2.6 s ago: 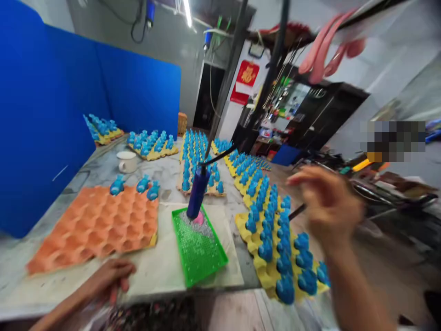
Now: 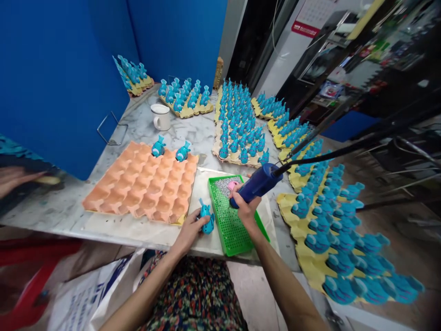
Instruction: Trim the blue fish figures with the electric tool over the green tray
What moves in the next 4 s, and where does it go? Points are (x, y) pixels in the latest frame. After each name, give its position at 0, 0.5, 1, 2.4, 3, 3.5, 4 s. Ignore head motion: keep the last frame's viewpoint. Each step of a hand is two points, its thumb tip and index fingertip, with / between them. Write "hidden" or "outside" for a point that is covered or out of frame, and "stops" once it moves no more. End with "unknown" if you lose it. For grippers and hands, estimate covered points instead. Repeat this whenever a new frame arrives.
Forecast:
dark blue electric screwdriver: (256, 185) (269, 188) hidden (251, 181) (255, 185) (269, 196) (248, 194)
blue fish figure: (207, 219) (210, 219) (211, 220) (203, 220) (204, 214) (206, 209) (206, 208)
left hand: (211, 216)/(210, 216) (215, 217)/(216, 213) (215, 218)/(218, 213) (213, 212)/(210, 214) (213, 205)/(207, 207) (213, 202)/(208, 203) (214, 201)/(209, 202)
right hand: (233, 192)/(237, 189) (240, 191)/(251, 182) unknown

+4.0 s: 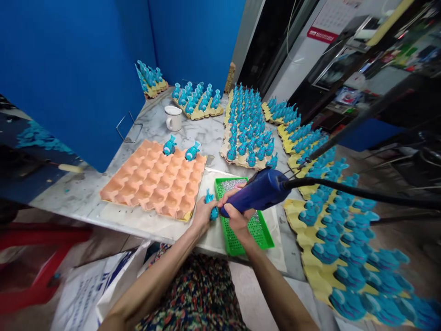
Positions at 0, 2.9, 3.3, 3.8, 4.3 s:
dark blue electric screwdriver: (255, 193) (246, 213) (266, 192) (259, 192) (262, 180)
blue fish figure: (212, 206) (118, 282) hidden hidden hidden
blue fish figure: (170, 146) (170, 146) (170, 146) (182, 164) (201, 188)
left hand: (220, 200)/(215, 201) (131, 284)/(133, 272) (133, 260)/(129, 263) unknown
right hand: (225, 203)/(229, 193) (225, 223)/(236, 188) (231, 210)/(240, 187) (234, 202)/(245, 181) (240, 190)/(245, 187)

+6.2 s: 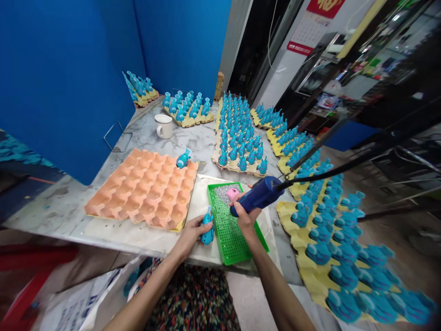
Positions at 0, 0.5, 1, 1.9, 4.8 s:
dark blue electric screwdriver: (256, 197) (268, 199) (254, 202) (260, 187) (248, 194)
blue fish figure: (207, 229) (208, 228) (208, 228) (217, 234) (201, 225)
left hand: (215, 224)/(213, 225) (217, 223)/(217, 221) (215, 223)/(215, 223) (223, 230)/(227, 222) (210, 216)/(207, 219)
right hand: (235, 200)/(241, 197) (229, 205)/(228, 207) (218, 209)/(220, 206) (236, 197)/(239, 198) (225, 201)/(233, 193)

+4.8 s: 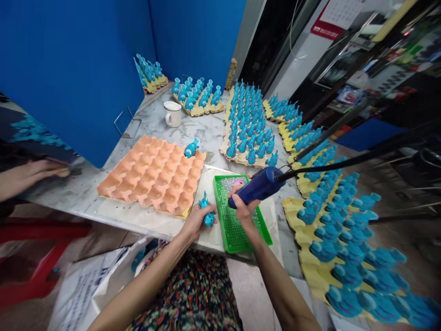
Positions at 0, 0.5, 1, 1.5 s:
dark blue electric screwdriver: (257, 187) (277, 197) (254, 195) (254, 183)
right hand: (233, 192)/(241, 185) (235, 205)/(232, 206) (221, 206)/(225, 203) (230, 196)/(237, 181)

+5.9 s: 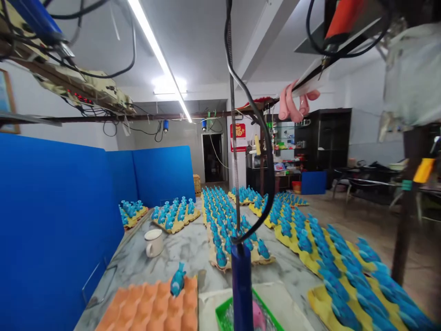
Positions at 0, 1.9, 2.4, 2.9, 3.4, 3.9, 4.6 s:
dark blue electric screwdriver: (242, 287) (242, 287) (242, 287) (242, 287) (248, 288) (252, 289) (260, 300)
blue fish figure: (178, 280) (178, 280) (178, 280) (178, 280) (181, 278) (195, 316) outside

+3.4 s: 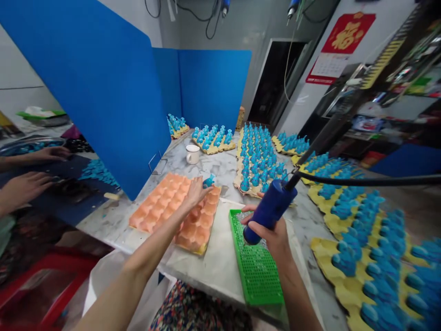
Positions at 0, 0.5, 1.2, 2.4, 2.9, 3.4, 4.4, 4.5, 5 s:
dark blue electric screwdriver: (269, 211) (269, 211) (272, 220) hidden hidden (259, 219) (273, 224) (276, 225) (287, 231)
blue fish figure: (208, 182) (214, 204) (226, 250) (229, 252) (230, 253) (228, 255) (225, 245) (226, 245) hidden
right hand: (249, 221)/(252, 205) (247, 220)/(251, 221) (250, 224)/(256, 213) unknown

